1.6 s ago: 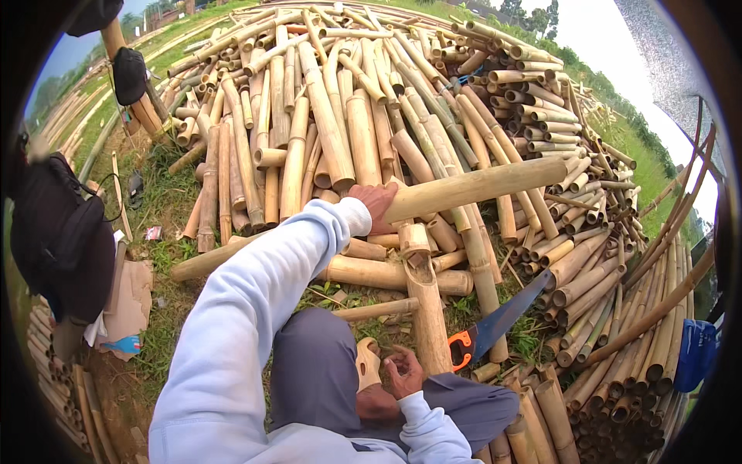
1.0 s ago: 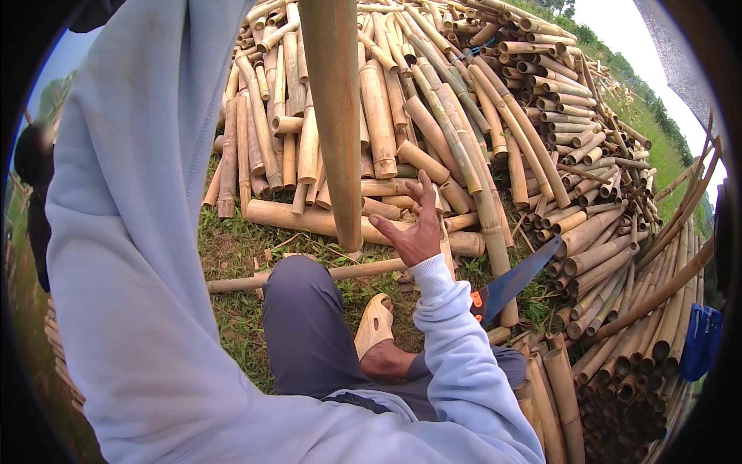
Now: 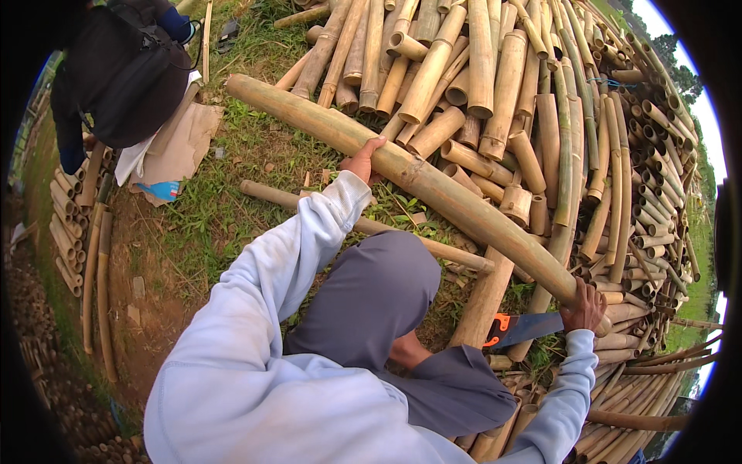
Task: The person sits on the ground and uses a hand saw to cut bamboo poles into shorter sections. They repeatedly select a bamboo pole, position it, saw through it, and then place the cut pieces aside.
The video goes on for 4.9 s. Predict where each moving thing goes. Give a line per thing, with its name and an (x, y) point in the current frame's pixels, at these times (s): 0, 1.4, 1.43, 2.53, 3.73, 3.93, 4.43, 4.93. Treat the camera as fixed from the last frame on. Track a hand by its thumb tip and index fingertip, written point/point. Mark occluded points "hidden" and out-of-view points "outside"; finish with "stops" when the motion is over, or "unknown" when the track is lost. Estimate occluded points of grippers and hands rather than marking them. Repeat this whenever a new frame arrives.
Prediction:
thick greenish bamboo pole: (408, 172) (398, 171) (398, 171) (439, 188) (450, 205) (450, 204) (452, 204) (459, 207)
thin tan bamboo stick: (371, 226) (351, 183) (349, 177) (385, 146) (399, 173) stops
hand saw with orange handle: (519, 328) (519, 328) (519, 328) (519, 328) (524, 326) (525, 325) (524, 325) (542, 321)
left hand: (381, 135)/(376, 141) (331, 189)/(343, 173) (327, 179)/(340, 163) (427, 208)/(437, 174) (429, 210)/(444, 186) (430, 212)/(443, 186) (429, 213)/(440, 188) (439, 214)/(441, 192)
right hand: (564, 306)/(578, 278) (465, 258)/(465, 225) (460, 252)/(460, 219) (441, 200)/(445, 179) (478, 327)/(487, 330) (474, 324)/(481, 325) (471, 321)/(477, 319) (510, 319)/(513, 321)

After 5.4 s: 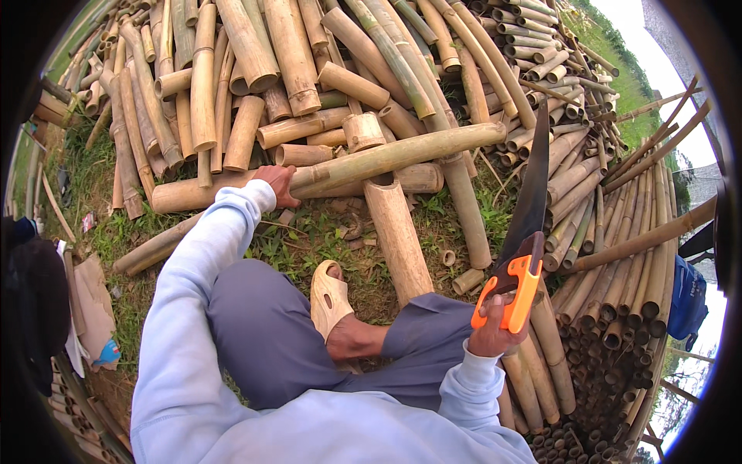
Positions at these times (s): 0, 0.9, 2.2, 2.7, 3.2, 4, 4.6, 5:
thick greenish bamboo pole: (311, 179) (320, 173) (322, 176) (322, 175) (324, 175) (333, 166) (333, 171) (329, 172)
thin tan bamboo stick: (188, 226) (207, 205) (211, 205) (211, 206) (212, 204) stops
hand saw with orange handle: (525, 238) (392, 250) (371, 270) (368, 255) (365, 236) (366, 178) (376, 198) (391, 259)
left hand: (294, 203)/(288, 174) (304, 193)/(301, 168) (307, 190)/(296, 170) (306, 198)/(297, 178) (306, 196)/(299, 173) (318, 185)/(311, 161) stops
right hand: (500, 296)/(502, 296) (399, 324)/(406, 317) (383, 341)/(388, 317) (381, 323)/(384, 314) (375, 306)/(377, 297) (370, 243)/(373, 241) (386, 269)/(389, 268) (404, 334)/(405, 313)

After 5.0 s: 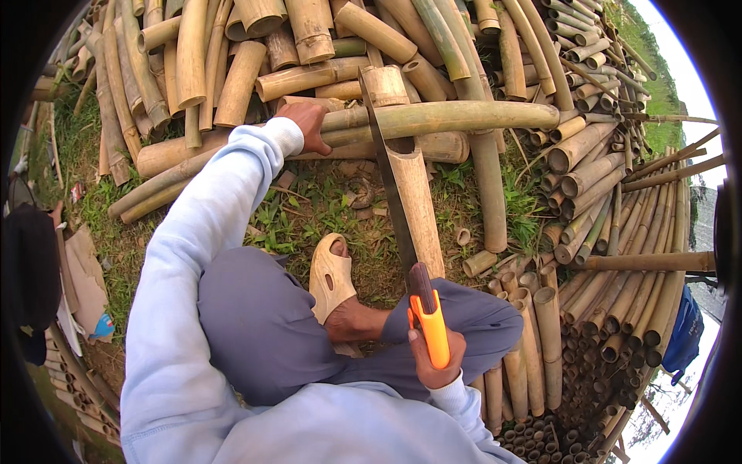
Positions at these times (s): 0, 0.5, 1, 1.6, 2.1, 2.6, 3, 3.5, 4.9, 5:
thick greenish bamboo pole: (341, 130) (338, 130) (338, 131) (351, 128) (359, 126) (344, 128) (347, 128) (351, 129) (350, 129) (343, 127)
hand saw with orange handle: (412, 259) (402, 223) (405, 219) (397, 149) (404, 176) (391, 151) (395, 142) (397, 149) (395, 150) (387, 136)
right hand: (413, 331)/(416, 307) (402, 296)/(404, 286) (405, 290)/(407, 280) (403, 222)/(405, 222) (406, 244)/(406, 242) (392, 235)/(395, 233) (398, 211)/(399, 214) (394, 226)/(398, 226) (398, 219)/(403, 221) (386, 212)/(391, 215)

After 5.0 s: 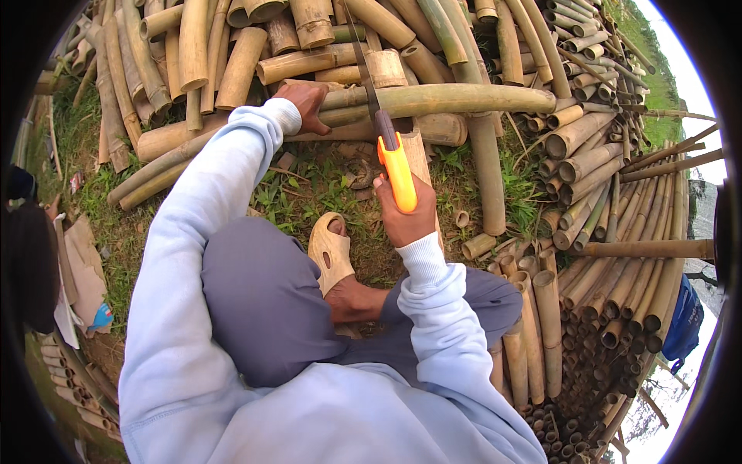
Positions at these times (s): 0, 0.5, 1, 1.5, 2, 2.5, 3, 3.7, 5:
hand saw with orange handle: (380, 115) (381, 107) (381, 119) (379, 122) (379, 117) (380, 121) (380, 143) (400, 223) (394, 224)
left hand: (322, 129)/(317, 98) (326, 129)/(319, 97) (324, 130)/(320, 98) (323, 132)/(311, 107) (323, 129)/(310, 104) (324, 128)/(315, 99) (318, 133)/(310, 103) (319, 135)/(310, 105) (315, 131)/(301, 103)
right hand: (381, 188)/(386, 192) (377, 171)/(383, 176) (379, 192)/(382, 193) (376, 188)/(382, 198) (381, 193)/(386, 197) (377, 187)/(383, 198) (379, 211)/(382, 210) (401, 285)/(403, 266) (396, 286)/(398, 273)

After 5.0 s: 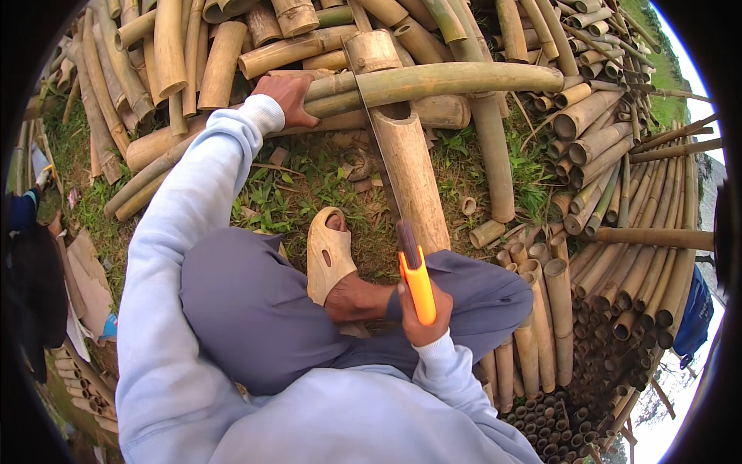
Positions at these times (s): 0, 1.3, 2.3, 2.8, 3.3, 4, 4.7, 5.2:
thin tan bamboo stick: (183, 148) (193, 140) (189, 147) (189, 144) (187, 144) (202, 146) (256, 222) (256, 222)
hand saw with orange handle: (401, 220) (386, 125) (384, 129) (391, 172) (375, 109) (377, 113) (378, 117) (398, 200)
left hand: (314, 120)/(299, 90) (325, 118)/(311, 89) (322, 121)/(308, 91) (314, 120)/(304, 87) (322, 119)/(310, 85) (317, 130)/(294, 112) (304, 117)/(309, 86) (311, 122)/(307, 93)
right hand: (402, 287)/(405, 273) (389, 200)/(390, 197) (388, 209)/(393, 214) (392, 243)/(396, 239) (376, 174)/(379, 172) (376, 180)/(379, 176) (375, 182)/(381, 177) (404, 269)/(409, 263)

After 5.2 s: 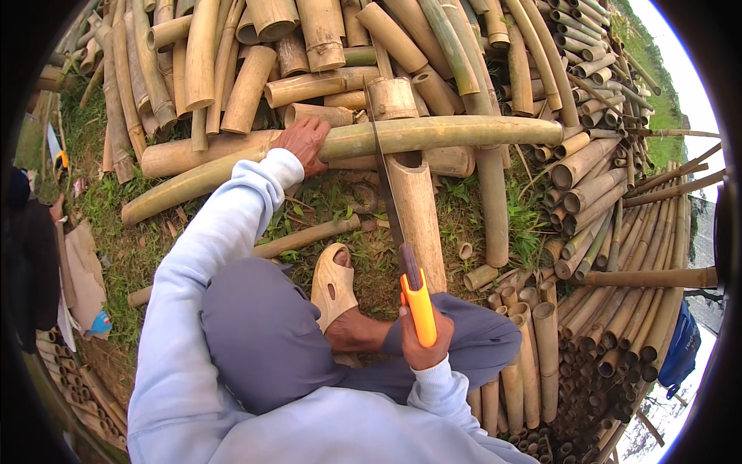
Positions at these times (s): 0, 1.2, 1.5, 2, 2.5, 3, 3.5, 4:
hand saw with orange handle: (402, 241) (397, 244) (393, 174) (390, 170) (389, 202) (395, 250) (397, 273) (385, 188)
right hand: (403, 305)/(408, 300) (393, 310)/(399, 294) (388, 245)/(392, 249) (383, 243)/(386, 244) (385, 269)/(388, 268) (392, 312)/(395, 305) (394, 317)/(400, 307) (382, 257)/(386, 251)

